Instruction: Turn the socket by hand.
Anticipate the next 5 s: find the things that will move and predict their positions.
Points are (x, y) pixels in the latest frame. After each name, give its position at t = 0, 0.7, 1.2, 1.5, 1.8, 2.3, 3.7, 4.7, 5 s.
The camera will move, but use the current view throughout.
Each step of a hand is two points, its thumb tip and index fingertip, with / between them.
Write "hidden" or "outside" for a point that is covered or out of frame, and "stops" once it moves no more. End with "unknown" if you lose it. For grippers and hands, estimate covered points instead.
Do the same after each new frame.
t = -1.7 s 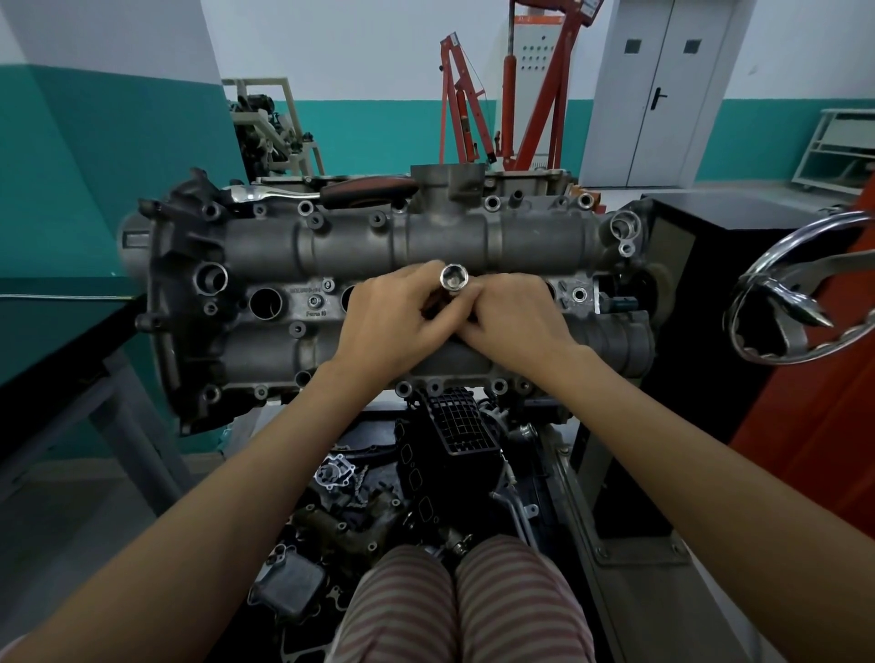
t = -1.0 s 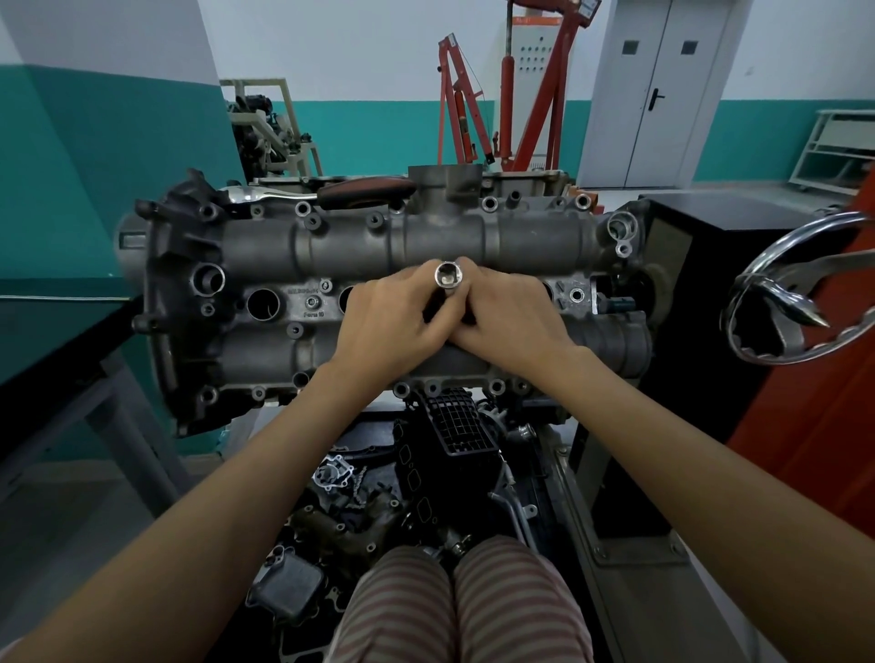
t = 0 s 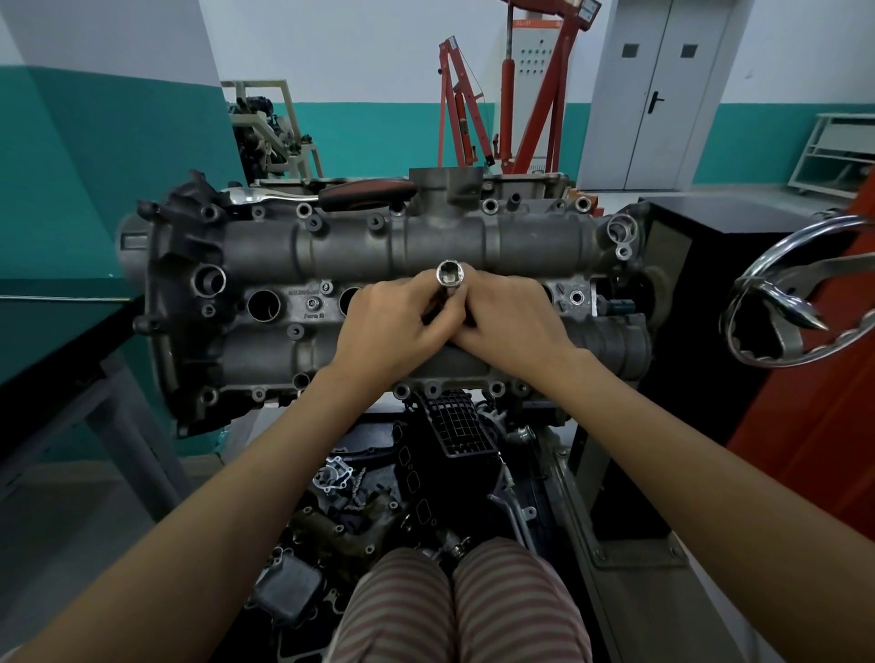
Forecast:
left hand: (457, 285)/(430, 314) (471, 286)/(444, 306) (468, 283)/(439, 313) (463, 285)/(439, 297) (465, 282)/(444, 312) (463, 285)/(432, 317) (461, 287)/(438, 298) (458, 285)/(429, 315) (466, 284)/(437, 303)
right hand: (433, 302)/(449, 284) (436, 302)/(459, 302) (434, 302)/(457, 297) (435, 303)/(456, 286) (440, 299)/(461, 305) (435, 303)/(459, 301) (442, 302)/(452, 285) (433, 297)/(455, 286) (444, 304)/(462, 305)

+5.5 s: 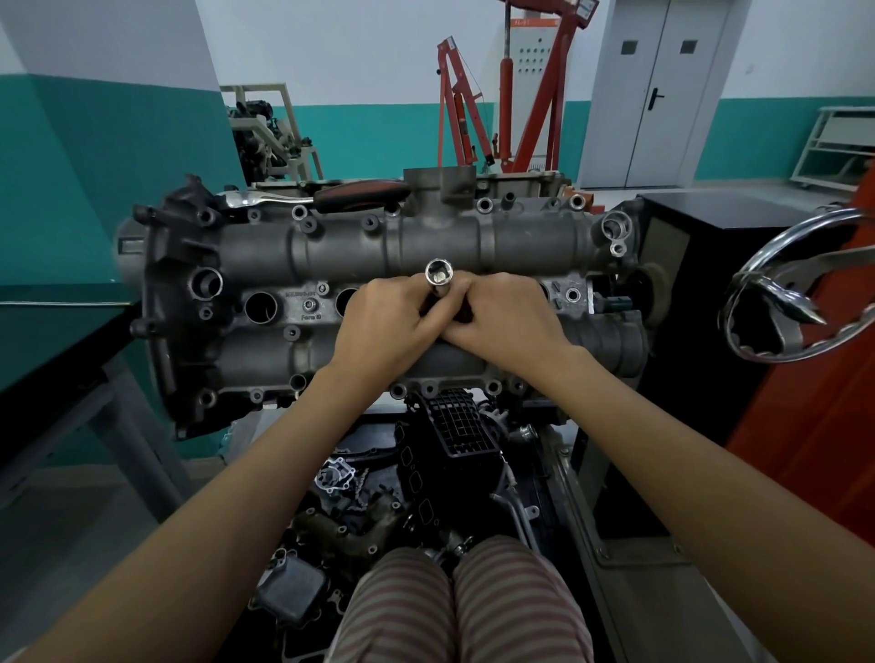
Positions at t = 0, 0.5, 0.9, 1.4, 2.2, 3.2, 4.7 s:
left hand: (459, 284)/(429, 313) (459, 283)/(428, 324) (456, 294)/(438, 301) (455, 287)/(437, 306) (461, 282)/(435, 326) (467, 280)/(434, 286) (461, 278)/(439, 296)
right hand: (428, 303)/(446, 289) (434, 298)/(452, 283) (444, 301)/(451, 292) (438, 297)/(448, 294) (429, 300)/(448, 282) (435, 302)/(462, 313) (429, 304)/(438, 273)

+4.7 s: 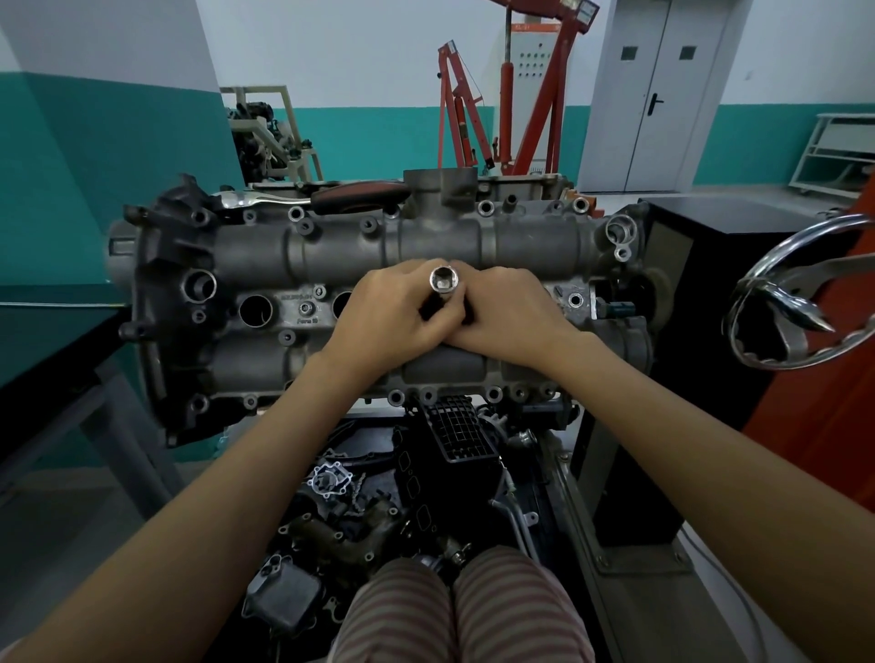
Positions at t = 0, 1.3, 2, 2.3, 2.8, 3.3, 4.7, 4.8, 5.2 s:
right hand: (428, 308)/(438, 277) (434, 305)/(449, 303) (429, 310)/(443, 283) (431, 306)/(441, 295) (433, 305)/(444, 296) (428, 310)/(447, 294) (429, 307)/(443, 286) (429, 311)/(452, 289) (429, 307)/(444, 285)

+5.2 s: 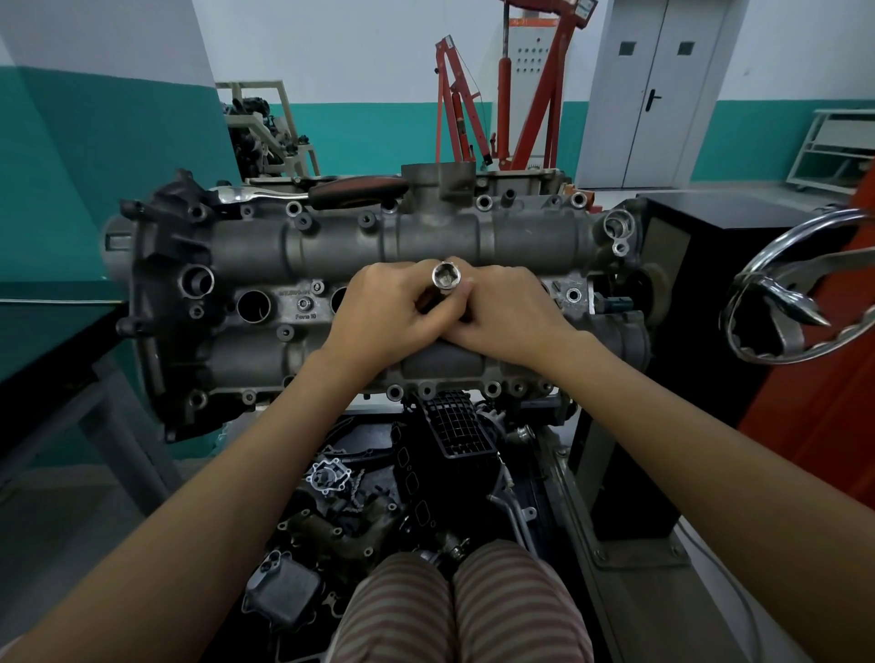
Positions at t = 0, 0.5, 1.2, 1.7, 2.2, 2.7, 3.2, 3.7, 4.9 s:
right hand: (427, 302)/(442, 280) (431, 300)/(446, 298) (428, 303)/(437, 273) (426, 306)/(441, 280) (428, 302)/(441, 283) (435, 303)/(452, 302) (422, 303)/(443, 304) (426, 306)/(441, 281) (423, 303)/(435, 277)

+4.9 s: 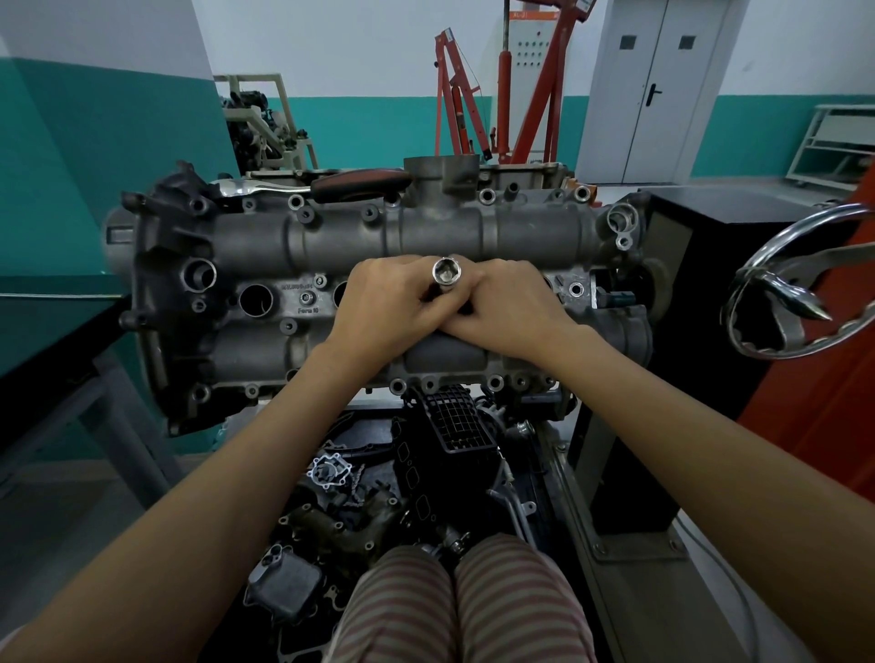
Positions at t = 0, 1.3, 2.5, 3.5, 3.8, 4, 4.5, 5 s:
right hand: (426, 297)/(438, 271) (431, 297)/(446, 267) (424, 298)/(440, 279) (427, 300)/(445, 274) (433, 292)/(450, 297) (428, 296)/(440, 273) (432, 294)/(447, 278) (435, 289)/(450, 285)

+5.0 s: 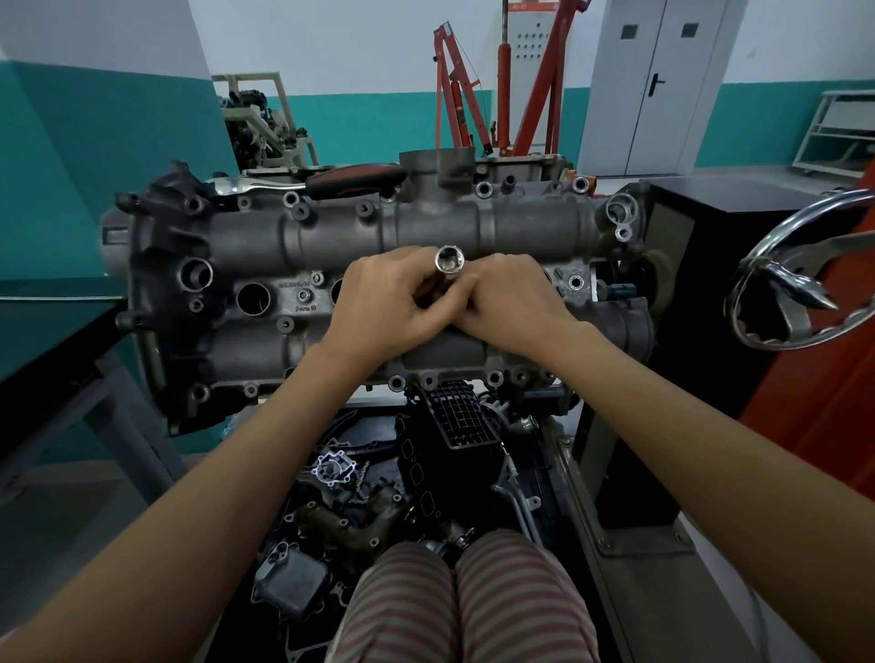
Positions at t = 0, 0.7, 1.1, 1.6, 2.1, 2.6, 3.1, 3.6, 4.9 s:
right hand: (432, 285)/(448, 280) (427, 293)/(439, 262) (432, 289)/(450, 277) (432, 287)/(449, 281) (431, 289)/(447, 283) (431, 287)/(447, 278) (432, 286)/(452, 285) (431, 290)/(445, 283) (431, 293)/(445, 274)

